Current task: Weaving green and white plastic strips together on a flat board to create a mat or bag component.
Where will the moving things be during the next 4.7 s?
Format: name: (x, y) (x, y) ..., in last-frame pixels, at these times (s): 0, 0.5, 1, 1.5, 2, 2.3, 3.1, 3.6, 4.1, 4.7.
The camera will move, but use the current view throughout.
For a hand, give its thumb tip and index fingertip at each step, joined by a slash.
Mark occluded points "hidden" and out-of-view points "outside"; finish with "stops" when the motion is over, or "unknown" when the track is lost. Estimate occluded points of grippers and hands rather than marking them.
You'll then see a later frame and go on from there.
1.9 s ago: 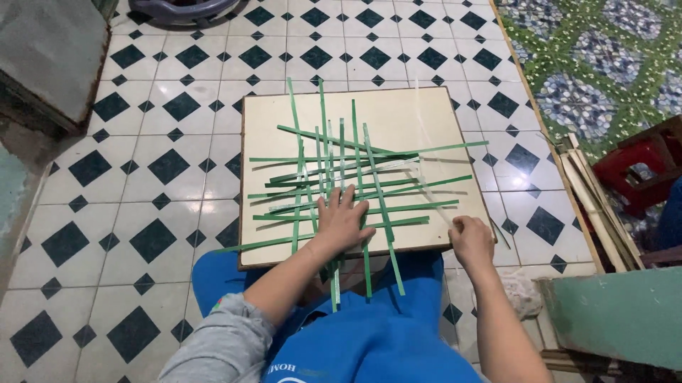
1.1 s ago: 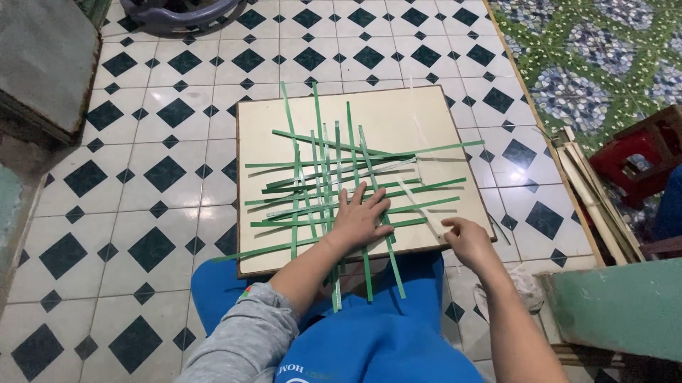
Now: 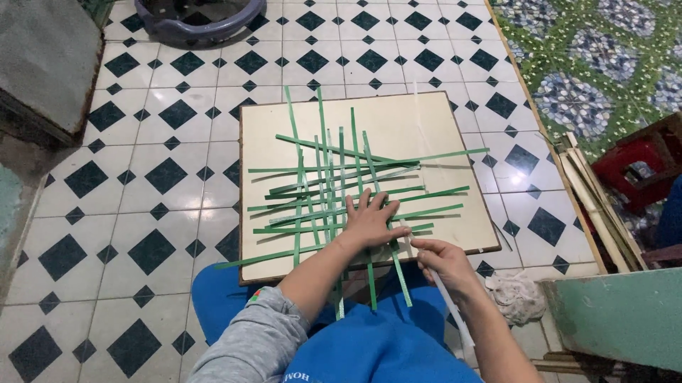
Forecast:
white plastic strip: (435, 277) (410, 263) (408, 259) (414, 266) (415, 269) (415, 268) hidden hidden hidden (396, 239)
left hand: (412, 230)/(398, 205) (408, 224)/(397, 204) (407, 228)/(396, 203) (405, 228)/(390, 196) (406, 227)/(391, 195) (408, 224)/(391, 192) (400, 226)/(392, 200) (402, 227)/(392, 203) stops
right hand: (419, 256)/(413, 241) (427, 184)/(415, 179) (416, 189)/(410, 186) (405, 184)/(401, 185) (405, 265)/(414, 263) (405, 249)/(411, 253) (381, 186)/(391, 186) (380, 185)/(389, 175) (384, 168)/(384, 167) (385, 158)/(385, 155)

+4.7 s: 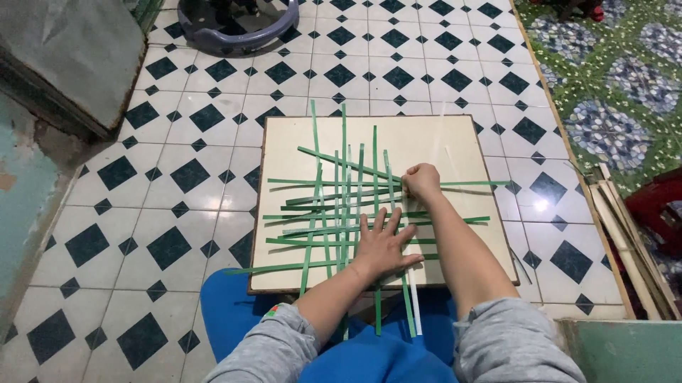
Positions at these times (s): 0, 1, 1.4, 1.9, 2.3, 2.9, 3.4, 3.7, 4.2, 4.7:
right hand: (405, 181)/(405, 178) (406, 192)/(402, 186) (406, 198)/(403, 194) (410, 182)/(404, 178) (402, 179)/(406, 178) (401, 166)/(393, 169) (399, 175)/(391, 176) (401, 175)/(397, 172) (408, 176)/(410, 170) (401, 177)/(397, 173)

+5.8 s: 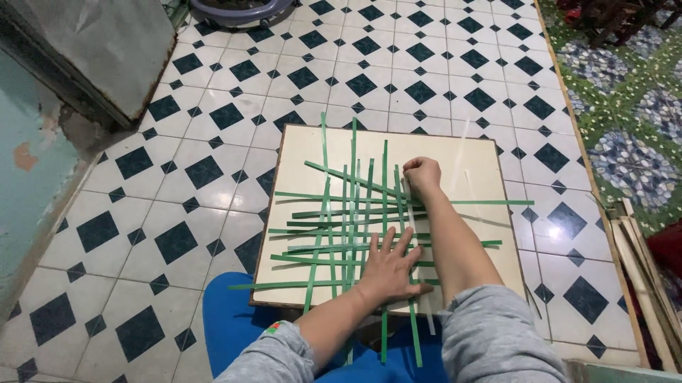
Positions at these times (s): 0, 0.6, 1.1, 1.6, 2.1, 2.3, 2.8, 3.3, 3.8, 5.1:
dark green plastic strip: (370, 184) (370, 184) (378, 186) (375, 189) (370, 181) (372, 189) (364, 179) (364, 193) (363, 196) (363, 199)
left hand: (433, 290)/(421, 252) (417, 269)/(417, 240) (334, 180)/(334, 168) (333, 189)/(335, 177) (333, 192)/(338, 187) (331, 196)/(336, 191) (369, 182)/(370, 178) (377, 210)/(371, 192) (378, 223)/(370, 195) (378, 224)/(372, 197)
right hand: (406, 177)/(402, 169) (416, 243)/(417, 236) (343, 273)/(349, 242) (348, 262)/(365, 226) stops

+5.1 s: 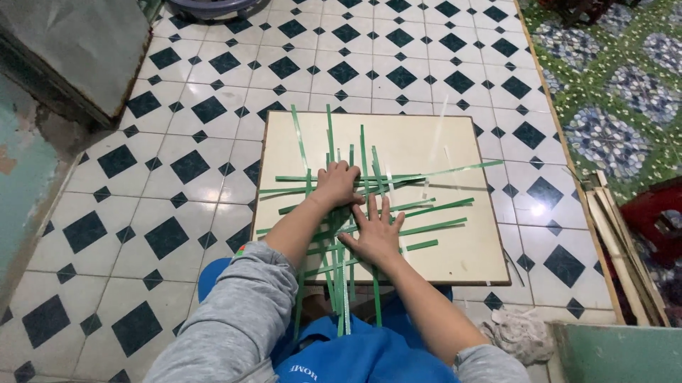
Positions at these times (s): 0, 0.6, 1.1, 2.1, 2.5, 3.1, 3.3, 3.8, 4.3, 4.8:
dark green plastic strip: (350, 178) (352, 173) (358, 167) stops
green plastic strip: (303, 261) (303, 261) (303, 241) (301, 222) (299, 223) (305, 227) (310, 227) (314, 223) stops
left hand: (365, 200)/(357, 176) (347, 175)/(344, 159) (298, 295)/(286, 292) (306, 271)/(300, 273) (301, 225)/(300, 215) (319, 234)/(312, 221) (328, 229)/(314, 217) (329, 224)/(318, 215) (320, 225)/(313, 213) (333, 204)/(324, 192)
right hand: (338, 233)/(353, 207) (350, 225)/(361, 200) (374, 258)/(374, 232) (347, 255)/(352, 222) stops

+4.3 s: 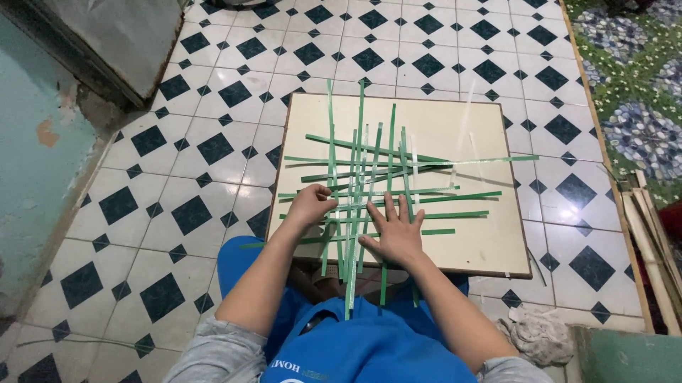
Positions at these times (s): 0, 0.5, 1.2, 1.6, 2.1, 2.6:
left hand: (334, 206)/(329, 195) (349, 186)/(340, 174) (350, 178)/(343, 171) (346, 182)/(339, 169) (333, 208)/(330, 197) (336, 211)/(331, 197)

